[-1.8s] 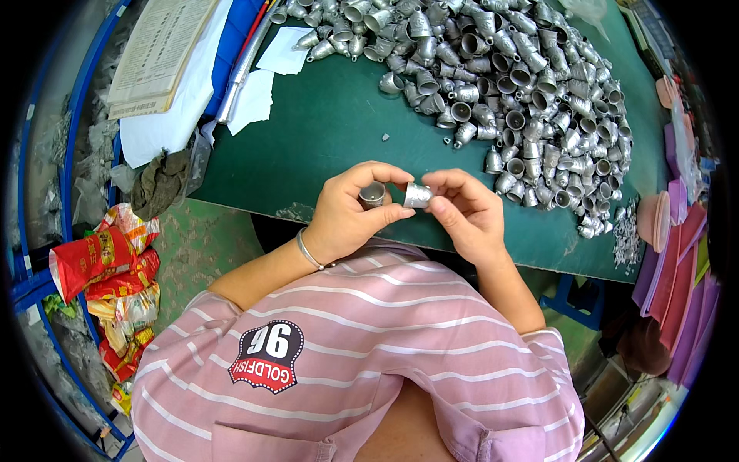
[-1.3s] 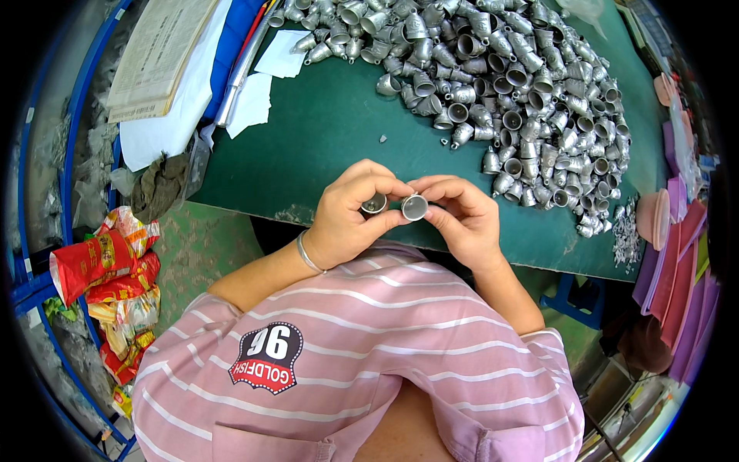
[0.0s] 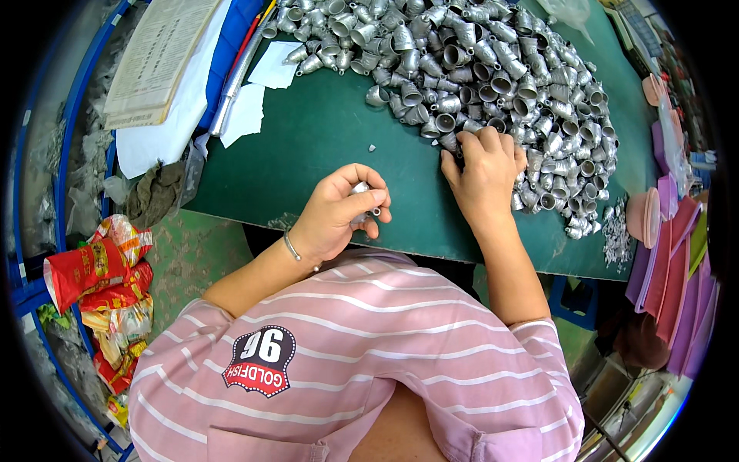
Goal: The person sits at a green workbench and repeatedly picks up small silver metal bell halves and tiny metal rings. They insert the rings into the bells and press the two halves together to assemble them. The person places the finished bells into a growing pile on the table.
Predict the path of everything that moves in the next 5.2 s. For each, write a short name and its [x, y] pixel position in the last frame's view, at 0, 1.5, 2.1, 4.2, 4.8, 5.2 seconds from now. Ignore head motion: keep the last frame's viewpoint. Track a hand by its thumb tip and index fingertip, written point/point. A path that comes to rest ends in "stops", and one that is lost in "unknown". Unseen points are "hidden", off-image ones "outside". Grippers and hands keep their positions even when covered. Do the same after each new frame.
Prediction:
silver metal bell: hidden hidden hidden [438, 179] [400, 201] [402, 204]
left hand: [381, 192]/[379, 188] [393, 219]/[389, 189] [393, 221]/[389, 192] [326, 257]/[327, 240] [388, 214]/[393, 190] [390, 218]/[393, 204]
right hand: [455, 156]/[465, 140] [426, 190]/[414, 182] [411, 209]/[413, 193] [448, 191]/[449, 176] [405, 212]/[405, 191] [409, 209]/[409, 192]

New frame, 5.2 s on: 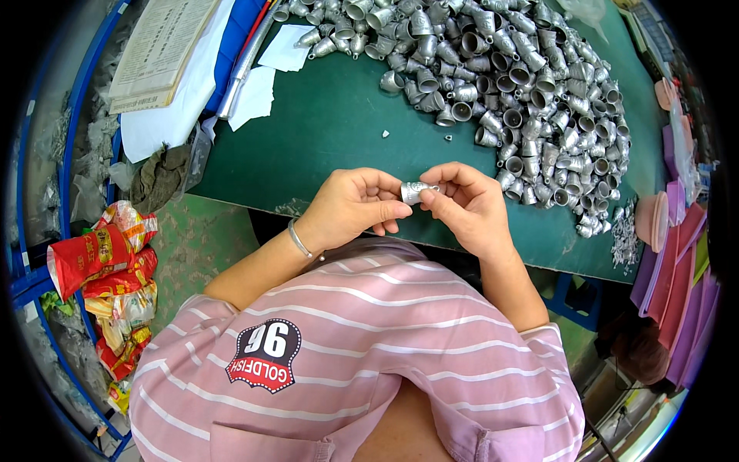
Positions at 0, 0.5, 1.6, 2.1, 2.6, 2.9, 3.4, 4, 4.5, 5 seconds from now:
silver metal bell: [416, 193] [414, 191] [367, 176] [374, 183] [372, 186] [373, 191] [373, 187] [375, 195] [372, 189] [382, 208]
silver metal bell: hidden hidden hidden [451, 152] [420, 180] [418, 185] [422, 182] [415, 195] [383, 168] [379, 175]
silver metal bell: hidden hidden hidden hidden [487, 141] [487, 141] [487, 141] [487, 141] [488, 139] [430, 177]
left hand: [403, 206]/[405, 192] [401, 203]/[403, 177] [391, 184]/[394, 169] [403, 192]/[404, 161] [407, 194]/[406, 171] [404, 188]/[409, 180] [407, 198]/[408, 165] [414, 206]/[405, 171] [375, 157]/[396, 157] [408, 183]/[411, 170]
right hand: [423, 197]/[424, 181] [424, 202]/[427, 177] [494, 140]/[499, 120] [451, 166]/[470, 127] [437, 184]/[430, 163] [434, 182]/[425, 174] [432, 191]/[436, 171] [420, 203]/[431, 182] [502, 153]/[497, 126] [437, 191]/[455, 144]

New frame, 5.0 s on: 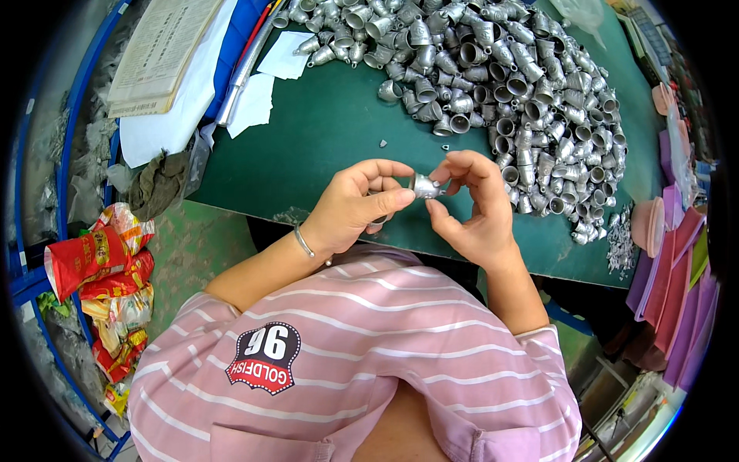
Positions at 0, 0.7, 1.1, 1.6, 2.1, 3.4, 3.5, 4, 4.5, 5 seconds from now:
silver metal bell: [376, 185] [371, 194] [370, 192] [374, 210] [294, 256] hidden hidden hidden hidden hidden
silver metal bell: [426, 187] [418, 196] [416, 196] [421, 211] hidden hidden hidden hidden hidden hidden
silver metal bell: [460, 124] [460, 124] [460, 124] [460, 124] [460, 124] [461, 124] [461, 125] [463, 152] hidden hidden
left hand: [404, 193]/[407, 180] [407, 213]/[406, 183] [404, 214]/[405, 184] [411, 220]/[418, 188] [313, 236]/[328, 235] [400, 152]/[403, 148] [418, 156]/[422, 151] [432, 158]/[435, 153] [414, 139]/[429, 106] [426, 54]/[432, 20]
right hand: [433, 201]/[451, 155] [425, 200]/[424, 180] [427, 209]/[429, 176] [417, 214]/[423, 196] unknown

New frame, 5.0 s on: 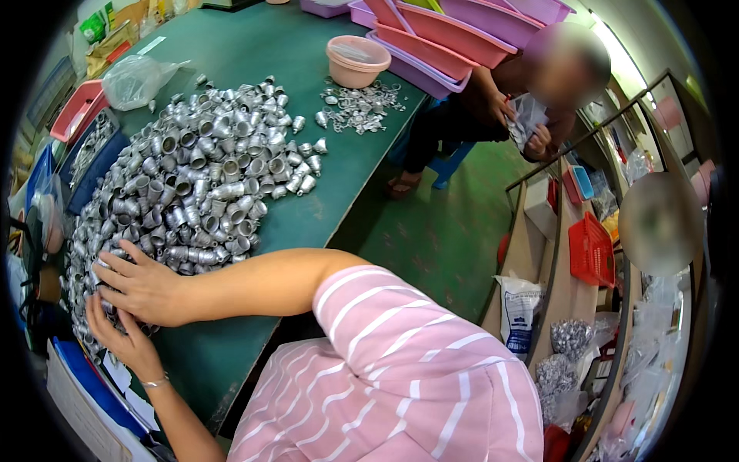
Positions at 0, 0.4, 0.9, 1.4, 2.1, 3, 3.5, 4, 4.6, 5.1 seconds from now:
left hand: [120, 308]/[100, 293] [133, 303]/[103, 290] [188, 338]/[155, 322] [195, 356]/[168, 342] [208, 375]/[182, 372] [205, 372]/[185, 370] [203, 374]/[184, 371] [197, 378]/[164, 385] stops
right hand: [130, 312]/[110, 291] [140, 317]/[118, 296] [180, 336]/[171, 327] [234, 301]/[224, 292] [407, 121]/[411, 118] [328, 160]/[335, 137] [331, 159]/[336, 137] [352, 155]/[363, 129] [370, 135]/[394, 107] [382, 124]/[406, 101]

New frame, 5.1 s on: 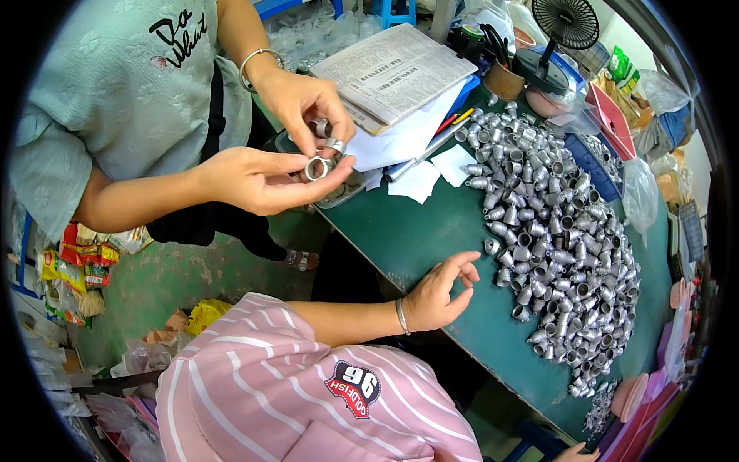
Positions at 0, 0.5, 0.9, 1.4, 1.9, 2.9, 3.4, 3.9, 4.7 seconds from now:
left hand: [467, 292]/[476, 254] [459, 287]/[470, 260] [443, 268]/[455, 233] [444, 263]/[454, 230] [445, 265]/[453, 231] [443, 262]/[450, 232] [440, 263]/[451, 233] [446, 265]/[455, 236] [440, 259]/[450, 232]
right hand: [590, 436]/[598, 448] [576, 455]/[589, 460] outside [575, 448]/[581, 446] unknown

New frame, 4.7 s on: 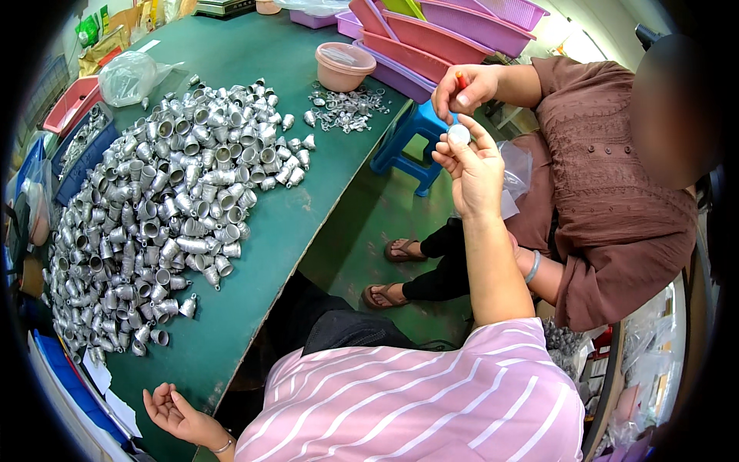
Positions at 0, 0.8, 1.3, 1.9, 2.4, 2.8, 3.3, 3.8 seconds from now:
pair of round silver discs: [460, 135] [427, 158] [405, 173] [397, 176] [457, 148] hidden hidden hidden
left hand: [169, 394]/[145, 387] [170, 395]/[145, 388] [171, 395]/[146, 388] [172, 395]/[146, 390] [172, 396]/[147, 391] [173, 395]/[148, 389] [174, 394]/[149, 387] [187, 409]/[160, 402]
right hand: [454, 134]/[456, 117] [439, 141]/[426, 141] [411, 157]/[399, 160] [410, 156]/[384, 160] [462, 119]/[449, 127] [473, 136]/[473, 141] [485, 137]/[483, 136] [293, 273]/[274, 265]

